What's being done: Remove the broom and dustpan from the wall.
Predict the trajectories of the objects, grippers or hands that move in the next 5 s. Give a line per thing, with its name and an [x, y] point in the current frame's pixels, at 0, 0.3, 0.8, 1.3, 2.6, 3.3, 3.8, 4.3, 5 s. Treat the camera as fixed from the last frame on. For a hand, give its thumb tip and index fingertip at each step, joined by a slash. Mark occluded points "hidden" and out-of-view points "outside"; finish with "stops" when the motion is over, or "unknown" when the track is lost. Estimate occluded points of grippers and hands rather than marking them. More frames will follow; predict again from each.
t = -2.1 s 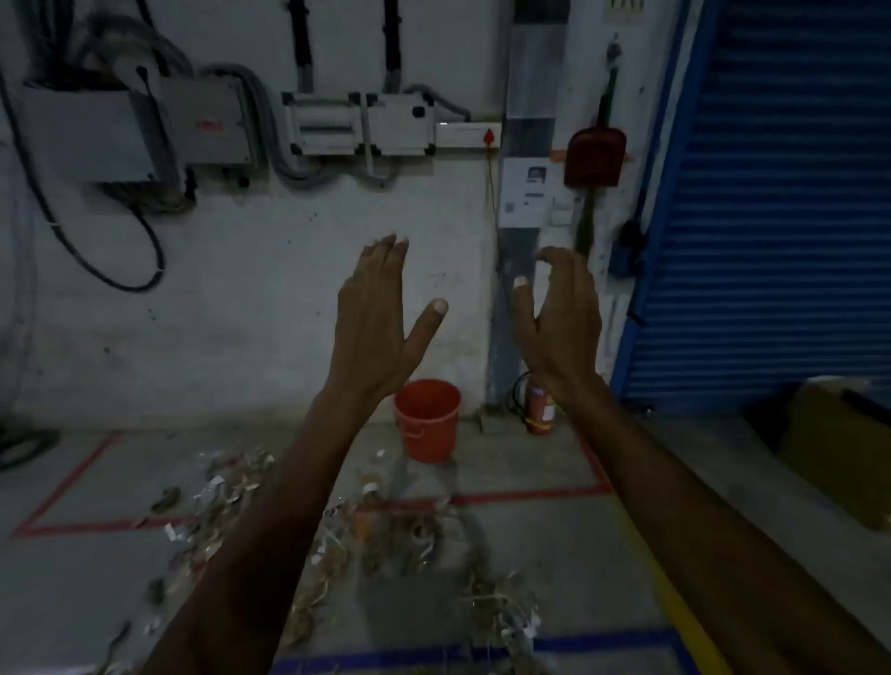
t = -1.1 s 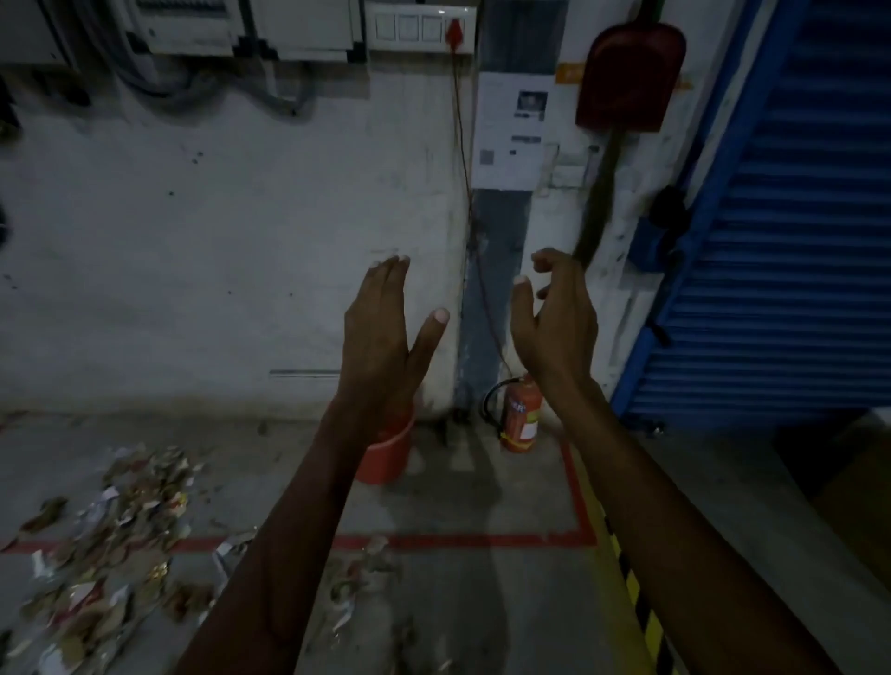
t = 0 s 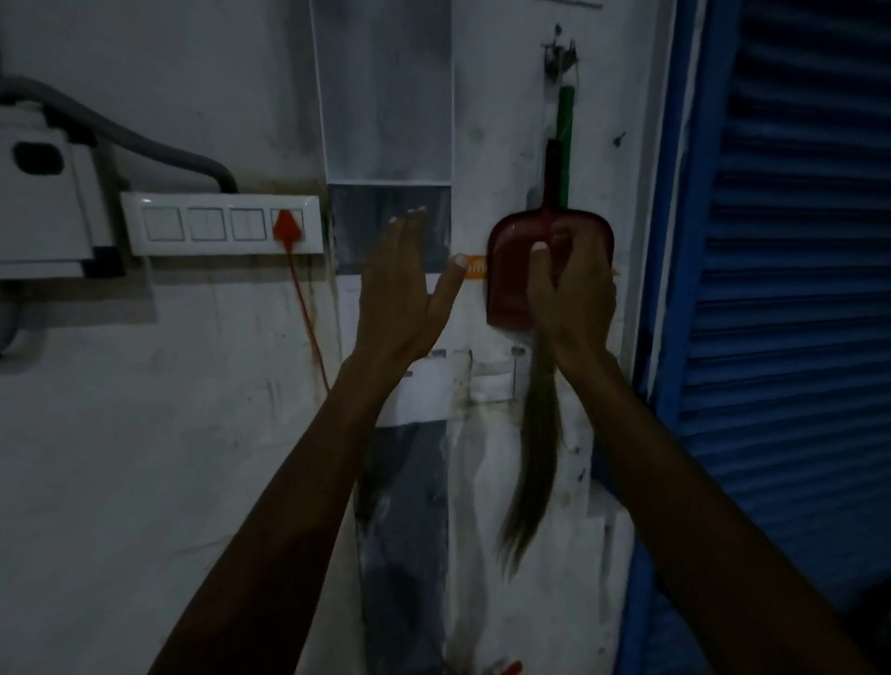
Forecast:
red plastic dustpan: [536, 264] [536, 264] [536, 264] [547, 270] [557, 230] [555, 295] [565, 356] [563, 354] [578, 295]
left hand: [458, 256]/[422, 214] [523, 173]/[492, 144] [523, 131]/[523, 143] [562, 96]/[555, 112] [551, 42]/[553, 44] [562, 132]/[557, 130] [566, 269]/[563, 271] [572, 295]/[566, 285] [616, 385]/[578, 384]
right hand: [547, 242]/[555, 233] [570, 163]/[575, 158] [572, 129]/[566, 142] [574, 100]/[566, 105] [586, 31]/[583, 30] [579, 117]/[576, 118] [576, 202]/[577, 193] [577, 345]/[587, 338] [602, 379]/[607, 376]

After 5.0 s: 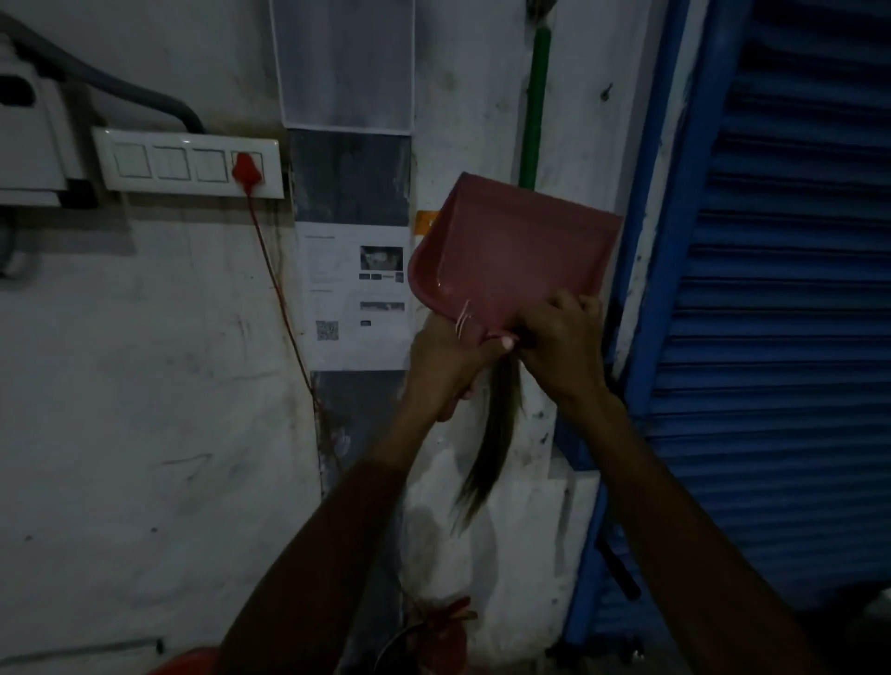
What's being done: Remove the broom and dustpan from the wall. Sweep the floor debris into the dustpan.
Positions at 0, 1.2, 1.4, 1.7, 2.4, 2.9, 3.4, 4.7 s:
red plastic dustpan: [515, 253] [443, 31] [445, 7] outside [438, 69] [332, 272] [158, 553] outside
grass broom with green handle: [512, 355] [512, 355] [519, 227] [527, 213] [492, 283] [393, 488] outside outside
left hand: [509, 340]/[483, 337] [470, 120]/[449, 129] [472, 103]/[448, 111] [477, 81]/[452, 89] [469, 146]/[450, 158] [389, 340]/[379, 340] [276, 661]/[254, 650] unknown
right hand: [508, 335]/[513, 333] [546, 48]/[567, 48] [552, 24]/[541, 45] [567, 11]/[551, 34] [548, 32]/[530, 56] [412, 258]/[421, 218] [260, 507]/[269, 454] unknown

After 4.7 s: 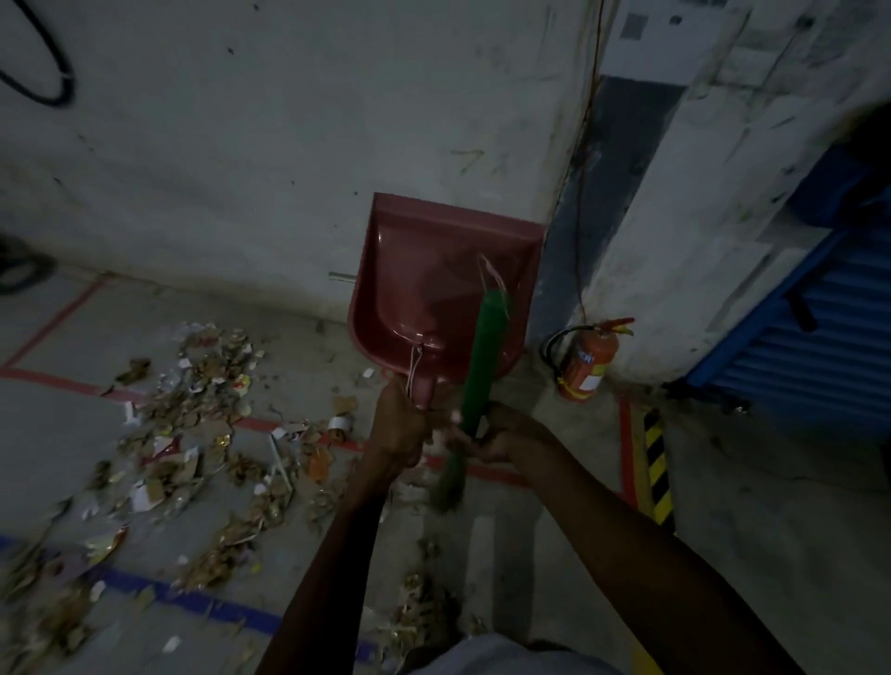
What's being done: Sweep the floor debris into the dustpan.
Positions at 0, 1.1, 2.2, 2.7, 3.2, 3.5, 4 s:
red plastic dustpan: [440, 290] [272, 580] [364, 667] [371, 631] [389, 612] [378, 594] [417, 536]
grass broom with green handle: [468, 425] [502, 485] outside [526, 607] [463, 599] [497, 566] [475, 550]
left hand: [458, 418]/[442, 390] [316, 672]/outside outside outside [412, 658]/outside [400, 658]/outside [437, 593]/[430, 611]
right hand: [466, 421]/[462, 423] [486, 572]/[504, 567] outside outside [474, 674]/[474, 647] [491, 653]/[503, 623] [494, 604]/[494, 583]

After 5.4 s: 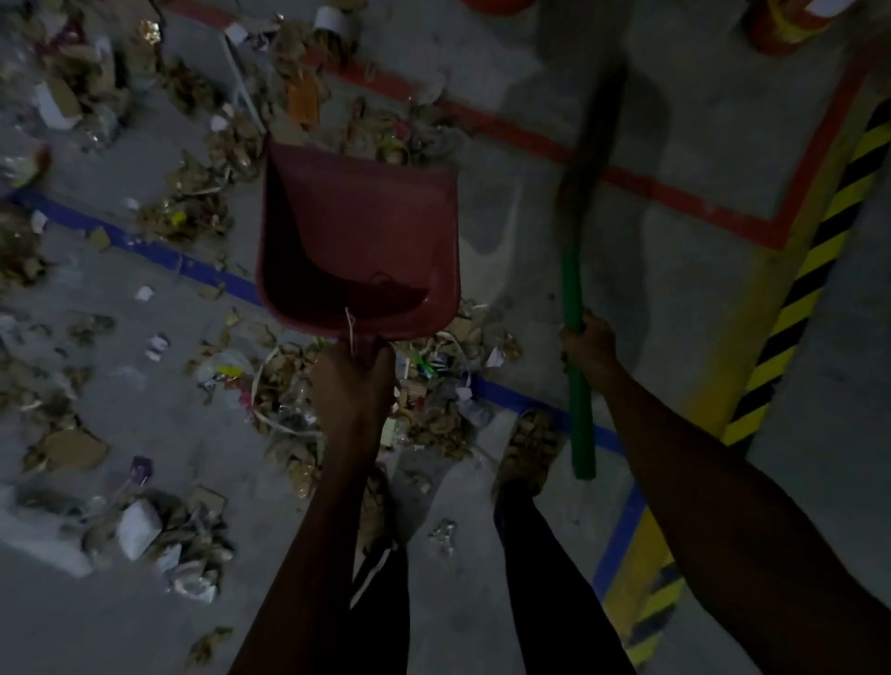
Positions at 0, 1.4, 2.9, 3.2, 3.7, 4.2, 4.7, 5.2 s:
red plastic dustpan: [359, 244] [76, 636] outside outside outside outside outside outside
grass broom with green handle: [571, 271] [350, 557] outside outside outside outside outside outside
pile of cardboard and paper scraps: [369, 397] [369, 397] [227, 522] [142, 670] outside outside outside outside
left hand: [385, 345]/[380, 378] outside outside outside outside outside outside outside
right hand: [565, 334]/[571, 321] [368, 641]/[368, 629] outside outside outside outside outside outside

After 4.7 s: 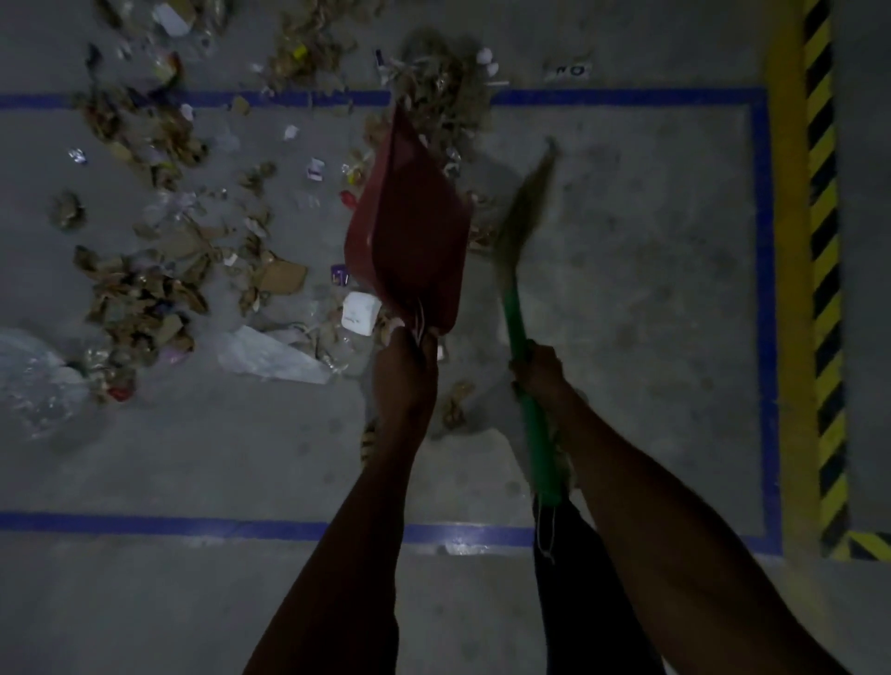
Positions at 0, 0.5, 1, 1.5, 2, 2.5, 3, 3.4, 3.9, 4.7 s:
red plastic dustpan: [408, 230] [364, 126] [453, 101] [472, 57] [428, 106] [354, 153] [281, 213] [312, 217] [275, 252] [107, 329]
grass broom with green handle: [512, 309] [558, 217] [541, 196] [613, 124] [496, 146] [512, 208] [415, 257] [494, 351] [337, 360] [257, 412]
pile of cardboard and paper scraps: [432, 118] [399, 53] [478, 28] outside [432, 19] [385, 91] [301, 99] [278, 116] [263, 139] [226, 206]
left hand: [426, 331]/[415, 345] [379, 238]/[371, 254] [471, 190]/[459, 205] [498, 142]/[492, 165] [458, 184]/[455, 203] [384, 240]/[379, 258] [298, 310]/[286, 334] [314, 324]/[298, 347] [256, 358]/[242, 374] [75, 405]/[71, 411]
right hand: [515, 362]/[518, 351] [541, 287]/[554, 270] [544, 249]/[559, 229] [606, 193]/[611, 177] [521, 195]/[523, 174] [507, 258]/[514, 248] [427, 319]/[438, 292] [468, 414]/[477, 403] [338, 439]/[353, 411] [213, 472]/[256, 455]

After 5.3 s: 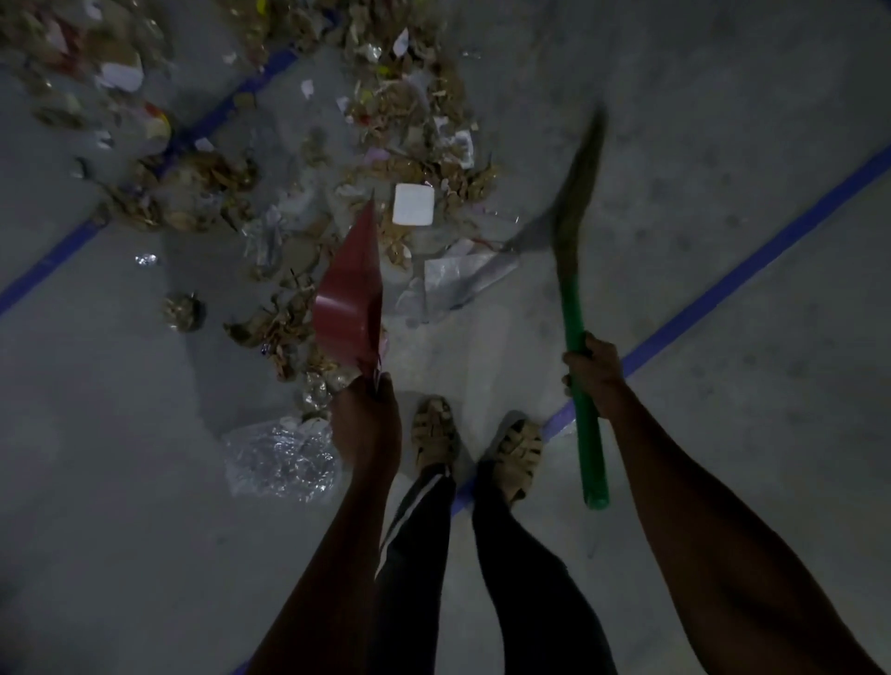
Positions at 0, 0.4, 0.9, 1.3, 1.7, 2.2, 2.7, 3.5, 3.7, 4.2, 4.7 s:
red plastic dustpan: [349, 296] [301, 297] [263, 315] [149, 357] [137, 357] [340, 233] [347, 213] [296, 128] [316, 136] [439, 254] [517, 343]
grass broom with green handle: [571, 299] [446, 271] [502, 342] [327, 313] [385, 269] [556, 197] [485, 151] [428, 98] [431, 121] [500, 156] [486, 158]
pile of cardboard and paper scraps: [404, 104] [386, 92] [311, 109] [260, 139] [220, 92] [342, 44] [347, 2] [360, 19] stops
left hand: [381, 370]/[379, 384] [351, 376]/[353, 391] [309, 390]/[314, 409] [203, 440]/[215, 459] [206, 441]/[220, 457] [394, 312]/[396, 338] [406, 290]/[408, 316] [380, 187]/[395, 221] [411, 171]/[426, 205] [529, 231]/[544, 251] [604, 299]/[618, 311]
right hand: [567, 361]/[570, 349] [461, 331]/[460, 304] [487, 396]/[491, 389] [326, 368]/[331, 350] [400, 355]/[403, 330] [548, 244]/[556, 235] [514, 224]/[509, 210] [498, 143]/[488, 106] [528, 136]/[500, 109] [576, 120]/[547, 125] [562, 143]/[533, 141]

